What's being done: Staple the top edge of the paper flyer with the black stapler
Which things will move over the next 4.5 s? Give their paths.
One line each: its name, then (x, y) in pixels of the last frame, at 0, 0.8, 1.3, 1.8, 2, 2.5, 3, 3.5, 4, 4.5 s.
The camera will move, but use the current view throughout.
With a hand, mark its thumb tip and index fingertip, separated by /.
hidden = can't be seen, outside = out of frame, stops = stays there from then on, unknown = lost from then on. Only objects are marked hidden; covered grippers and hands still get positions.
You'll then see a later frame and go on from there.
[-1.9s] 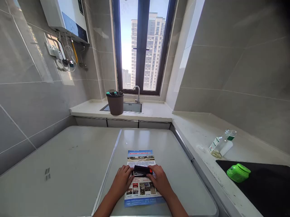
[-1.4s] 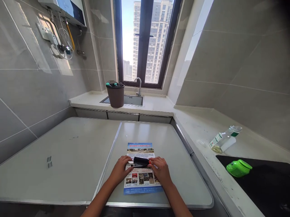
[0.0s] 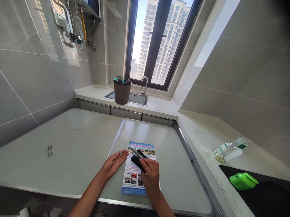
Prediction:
black stapler: (139, 160) (147, 166) (147, 166) (147, 166) (147, 166) (147, 166) (147, 166) (147, 166) (147, 166) (143, 164)
small strip of staples: (119, 157) hidden hidden (165, 137) (164, 137) (160, 137) stops
left hand: (121, 153)/(126, 151) (130, 170)/(133, 172) (128, 168)/(133, 171) (129, 158)/(132, 165) (129, 158)/(131, 165) (128, 158)/(130, 163) (127, 137)/(131, 133) (121, 148)/(126, 147) (121, 153)/(125, 153) (128, 157)/(128, 158)
right hand: (145, 166)/(139, 160) (130, 175)/(123, 170) (131, 172)/(124, 168) (163, 135)/(162, 135) (161, 137)/(160, 137) (168, 153)/(167, 155) (169, 159)/(167, 161) (168, 159)/(167, 162) (156, 161)/(155, 163) (146, 172)/(144, 161)

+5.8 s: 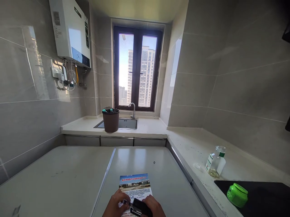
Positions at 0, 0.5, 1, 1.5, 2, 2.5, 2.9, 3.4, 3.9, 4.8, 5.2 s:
black stapler: (140, 208) (141, 209) (145, 206) (145, 208) outside (151, 194) (156, 193) (162, 191) (163, 193) (159, 200) (159, 194)
printed paper flyer: (136, 199) (136, 199) (136, 199) (136, 199) (136, 199) (137, 206) (137, 207) (138, 211) outside (137, 207) (137, 213)
left hand: (129, 205)/(130, 203) (128, 209)/(130, 205) (131, 205)/(131, 203) (130, 206)/(130, 195) outside/(132, 206) (124, 191)/(125, 188) (123, 196)/(125, 187) (127, 198)/(129, 184) (127, 199)/(130, 188) (125, 192)/(125, 181) (128, 196)/(129, 185)
right hand: (139, 215)/(142, 208) (140, 216)/(141, 209) (144, 211)/(143, 202) (146, 212)/(147, 200) outside/(138, 215) (150, 196)/(150, 189) (156, 193)/(156, 187) (167, 194)/(163, 184) (166, 194)/(163, 184) (159, 200)/(154, 190) (163, 196)/(156, 185)

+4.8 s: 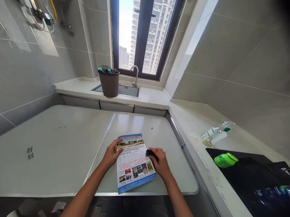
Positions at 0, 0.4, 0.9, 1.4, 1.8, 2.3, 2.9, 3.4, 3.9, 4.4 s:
black stapler: (152, 155) (153, 151) (151, 148) (151, 148) (151, 149) (152, 149) (152, 149) (156, 149) (154, 147) (131, 155)
printed paper flyer: (134, 161) (133, 167) (133, 168) (133, 168) (132, 168) (131, 169) (131, 169) (131, 168) (132, 160) (128, 162)
left hand: (123, 148)/(123, 140) (125, 151)/(126, 143) (125, 152)/(127, 144) (125, 152)/(128, 143) (125, 152)/(128, 144) (125, 152)/(128, 144) (125, 152)/(128, 144) (125, 152)/(128, 144) (123, 150)/(125, 146) (117, 144)/(120, 143)
right hand: (152, 155)/(149, 148) (156, 153)/(151, 145) (154, 150)/(149, 143) (154, 150)/(148, 144) (154, 150)/(149, 144) (154, 151)/(150, 144) (155, 152)/(147, 145) (154, 154)/(146, 146) (158, 149)/(157, 143) (133, 159)/(131, 151)

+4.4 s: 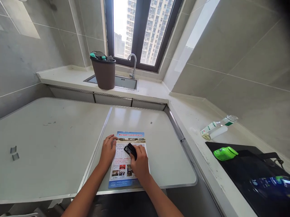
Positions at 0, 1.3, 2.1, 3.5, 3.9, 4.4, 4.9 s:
black stapler: (131, 151) (138, 149) stops
printed paper flyer: (128, 158) (154, 153) (123, 151) (136, 152) (138, 154) stops
left hand: (115, 140)/(118, 139) (115, 142)/(117, 141) (101, 146)/(103, 143) (107, 147)/(110, 144) (121, 151)/(124, 145) (123, 150)/(126, 145) (125, 153)/(129, 147)
right hand: (134, 155)/(131, 147) (156, 128)/(155, 127) (122, 127)/(122, 121) (144, 138)/(143, 141) (145, 143)/(144, 145) (145, 152)/(140, 146) (145, 149)/(144, 146)

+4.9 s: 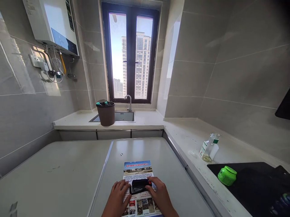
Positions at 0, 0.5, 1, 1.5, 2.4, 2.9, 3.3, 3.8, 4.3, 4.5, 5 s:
black stapler: (141, 186) (141, 185) (140, 186) (128, 189) (144, 186) (147, 187) (149, 188) stops
left hand: (128, 194)/(132, 186) (128, 193)/(131, 186) (128, 188)/(129, 188) (117, 180)/(122, 176) (119, 181)/(121, 178) (124, 190)/(128, 190) (124, 197)/(130, 202) (123, 195)/(130, 198) (121, 186)/(127, 196) (121, 185)/(127, 196) (124, 183)/(128, 192)
right hand: (148, 184)/(147, 181) (151, 178)/(147, 181) (147, 189)/(143, 182) (135, 194)/(126, 186) (147, 193)/(147, 184) (149, 189)/(150, 179) (125, 198)/(122, 200) (130, 194)/(127, 198) (160, 151)/(159, 152) (158, 152)/(157, 153) (163, 165)/(163, 167)

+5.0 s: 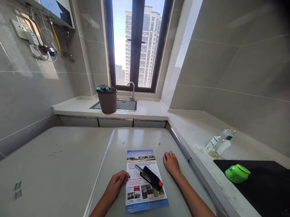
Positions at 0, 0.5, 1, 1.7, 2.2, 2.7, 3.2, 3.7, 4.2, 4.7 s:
black stapler: (151, 178) (151, 178) (151, 178) (148, 176) (147, 182) (146, 182) (152, 182) (147, 197) (161, 167) (162, 156)
left hand: (126, 172)/(130, 180) (123, 148)/(126, 148) (121, 153)/(123, 155) (132, 172)/(133, 169) (135, 178)/(137, 178) (134, 180)/(137, 178) (135, 182)/(139, 180) (138, 198)/(139, 185) (129, 169)/(130, 164) (131, 176)/(136, 169)
right hand: (165, 156)/(165, 158) (168, 172)/(168, 174) (168, 172)/(168, 175) (151, 180)/(149, 170) (151, 186)/(147, 179) (151, 185)/(147, 179) (154, 186)/(152, 177) (147, 204)/(142, 192) (159, 168)/(159, 163) (163, 156)/(162, 151)

